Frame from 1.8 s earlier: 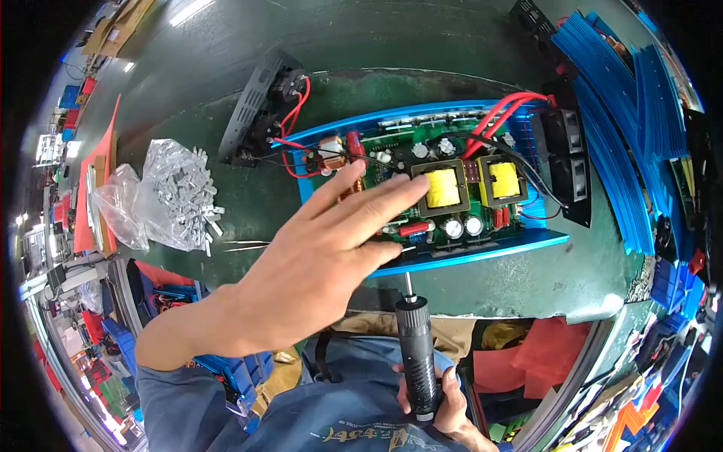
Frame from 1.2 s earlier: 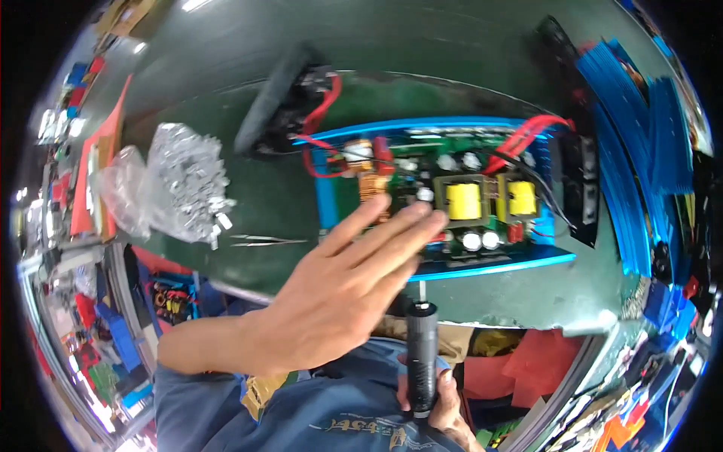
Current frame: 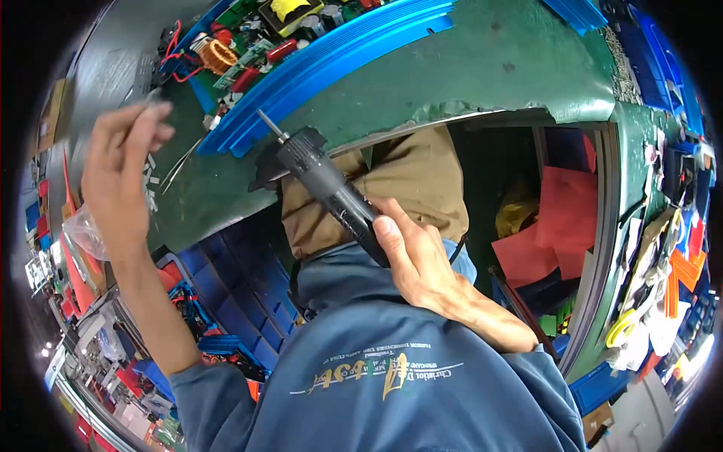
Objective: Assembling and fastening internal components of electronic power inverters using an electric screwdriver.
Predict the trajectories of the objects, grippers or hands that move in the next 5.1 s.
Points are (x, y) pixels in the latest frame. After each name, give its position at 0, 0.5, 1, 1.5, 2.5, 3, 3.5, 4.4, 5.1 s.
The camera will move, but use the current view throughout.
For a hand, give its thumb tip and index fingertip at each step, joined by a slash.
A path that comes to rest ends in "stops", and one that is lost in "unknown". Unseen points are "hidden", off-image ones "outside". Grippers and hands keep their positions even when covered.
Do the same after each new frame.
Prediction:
black electric screwdriver: (336, 192) (326, 199) (327, 197) (325, 198) (345, 218) (358, 219) (355, 228) (419, 207) (464, 187)
blue inverter chassis with circuit board: (291, 49) (291, 49) (291, 49) (291, 49) (291, 49) (291, 49) (291, 49) (264, 8) (277, 30)
left hand: (134, 124)/(139, 110) (220, 96)/(213, 84) (213, 104)/(212, 97) (214, 106)/(216, 98) (223, 119)/(224, 112) (211, 150)/(235, 111) (235, 151)/(237, 108) (174, 87)/(171, 70) (206, 120)/(193, 94)
right hand: (375, 219)/(361, 206) (372, 215)/(351, 211) (370, 216)/(352, 208) (370, 224)/(359, 206) (390, 205)/(327, 254) (402, 212)/(350, 253) (390, 213)/(336, 257) (467, 235)/(413, 227) (494, 213)/(452, 203)

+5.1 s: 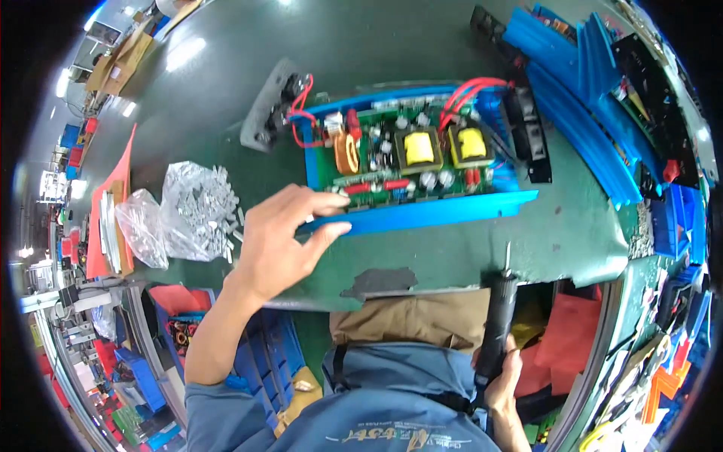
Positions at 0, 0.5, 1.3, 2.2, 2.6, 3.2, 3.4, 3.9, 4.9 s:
black electric screwdriver: (497, 325) (583, 237) (587, 223) stops
blue inverter chassis with circuit board: (407, 162) (407, 164) (414, 183) (416, 193) (420, 197) (410, 193) (397, 164) (298, 14) (187, 46)
blue inverter chassis with circuit board: hidden hidden hidden hidden hidden hidden hidden outside (570, 11)
metal tweezers: hidden (277, 228) (425, 270) (421, 248) (432, 250) (465, 252) (473, 252) (462, 259) (378, 160)
left hand: (339, 228)/(336, 201) (266, 239)/(261, 230) (325, 225)/(316, 203) (334, 218)/(323, 190) (336, 217)/(324, 186) (318, 195)/(315, 170) (307, 165)/(308, 141) (255, 53)/(249, 43) (371, 172)/(371, 148)
right hand: (514, 351)/(484, 333) (572, 278)/(594, 256) (399, 257)/(391, 243) (408, 244)/(400, 224) (414, 247)/(405, 229) (470, 252)/(466, 235) (482, 255)/(474, 242) (458, 260)/(453, 251) outside/(572, 2)

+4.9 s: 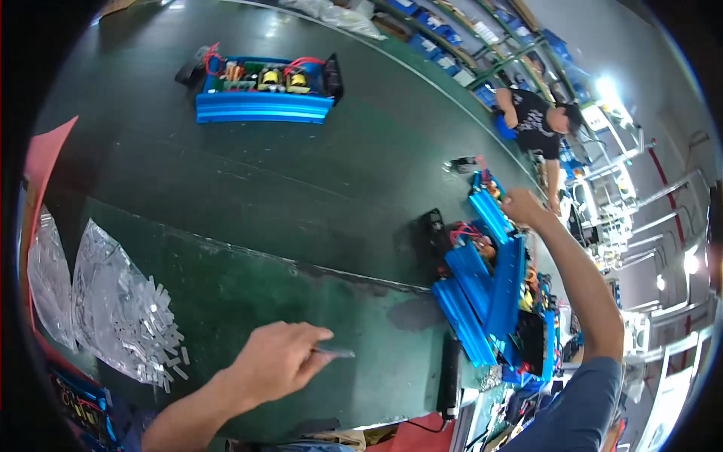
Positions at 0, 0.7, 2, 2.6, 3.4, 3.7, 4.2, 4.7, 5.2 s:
blue inverter chassis with circuit board: (491, 206) (467, 188) (363, 354) (356, 348) (346, 378) (317, 359) (332, 367) (335, 373) (327, 377)
metal tweezers: (330, 353) (344, 384) hidden hidden (349, 425) hidden hidden hidden hidden
black end panel with two fans: hidden hidden (384, 257) (380, 243) (239, 369) (249, 379) (250, 378) (253, 383) (262, 386)
left hand: (321, 359)/(322, 337) (334, 387)/(323, 374) outside (313, 345)/(332, 321) (348, 414)/(333, 420) (217, 376)/(203, 365) (234, 384)/(232, 375) (245, 399)/(245, 375) (273, 420)/(248, 375)
right hand: (495, 199)/(498, 200) (465, 188)/(463, 175) (415, 403)/(410, 397) outside/(318, 430) (442, 352)/(451, 335) (412, 377)/(436, 352) (414, 403)/(427, 397) (364, 333)/(361, 322) (336, 330)/(339, 323)

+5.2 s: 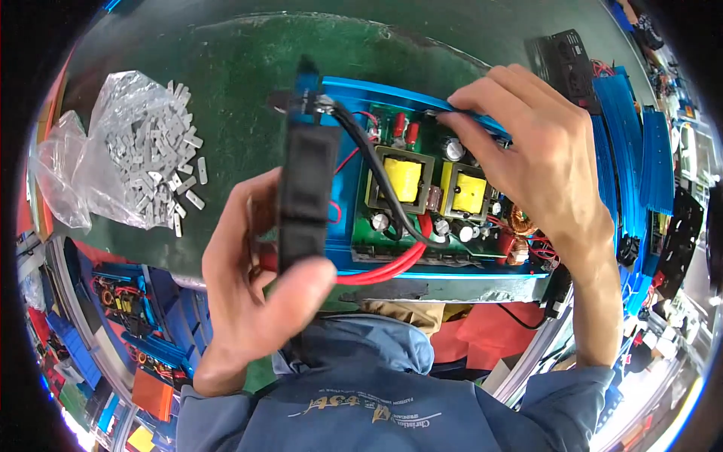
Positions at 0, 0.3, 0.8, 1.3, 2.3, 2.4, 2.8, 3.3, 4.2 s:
blue inverter chassis with circuit board: (435, 186) (441, 191) (447, 155) (443, 172) (461, 177) (461, 177) (460, 175) (463, 178) (449, 178)
metal tweezers: hidden (250, 212) (183, 204) (143, 200) (423, 323) (432, 309) (504, 271) (508, 269) (445, 272)
black end panel with two fans: (305, 186) (317, 166) (307, 165) (297, 163) stops
small metal clamp strip: hidden hidden hidden hidden hidden hidden (335, 233) (338, 252) (470, 283)
left hand: (315, 259)/(294, 178) (325, 245)/(290, 155) (326, 305)/(295, 185) (164, 172)/(159, 155) (399, 325)/(410, 308) (364, 280)/(367, 263) (344, 219)/(327, 188) (366, 226)/(333, 208) (458, 289)/(456, 258)
right hand: (457, 117)/(466, 99) (464, 113)/(475, 100) (471, 285)/(489, 272) (484, 265)/(499, 257) (430, 334)/(438, 318) (456, 310)/(467, 300) (496, 272)/(511, 269) (503, 271)/(516, 265) (474, 290)/(480, 280)

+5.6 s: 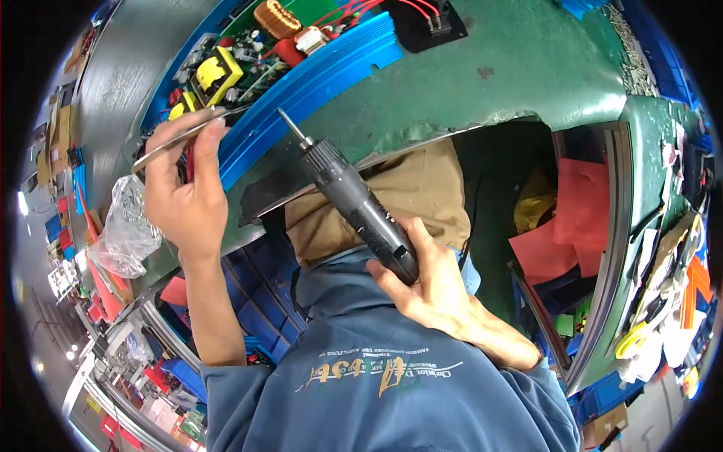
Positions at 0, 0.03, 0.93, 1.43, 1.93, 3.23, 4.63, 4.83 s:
black electric screwdriver: (359, 207) (360, 208) (354, 214) (380, 224) (379, 231) (454, 197) (334, 205) (340, 210)
metal tweezers: (186, 137) (186, 137) (183, 135) (224, 170) (218, 199) hidden hidden hidden
left hand: (208, 128)/(201, 117) (208, 127)/(201, 117) (209, 125)/(199, 116) (241, 143)/(218, 131) (250, 149)/(224, 133) (171, 165)/(159, 147) (196, 123)/(190, 110) (211, 124)/(206, 112)
right hand: (371, 271)/(384, 222) (372, 270)/(384, 222) (414, 214)/(360, 244) (435, 231)/(378, 263) (409, 295)/(374, 276) (488, 221)/(457, 221) (369, 239)/(359, 217) (377, 241)/(366, 238)

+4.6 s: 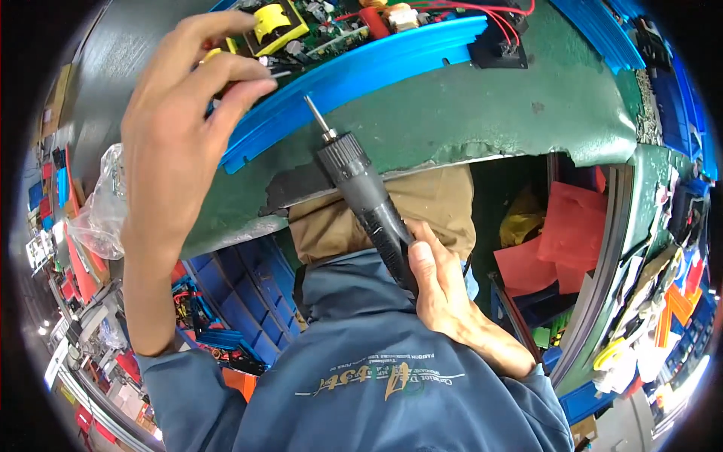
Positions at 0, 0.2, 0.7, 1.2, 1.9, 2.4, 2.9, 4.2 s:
black electric screwdriver: (373, 209) (376, 215) (387, 231) (388, 236) (421, 228) (561, 172) (526, 183) (375, 219)
black end panel with two fans: (155, 110) (155, 110) (155, 110) (155, 110) (155, 110) (167, 115) (159, 45) (159, 45)
small metal clamp strip: (278, 76) (291, 86) (302, 81) hidden hidden hidden hidden hidden
left hand: (249, 91)/(246, 74) (266, 97)/(264, 81) (280, 104)/(269, 99) (270, 128)/(281, 109) (213, 124)/(212, 81) (189, 170)/(140, 130) outside (158, 148)/(162, 139)
right hand: (405, 247)/(390, 224) (410, 249)/(390, 244) (429, 247)/(379, 250) (437, 241)/(370, 259) (458, 245)/(409, 254) (542, 215)/(532, 174) (513, 220)/(504, 184) (406, 260)/(396, 234)

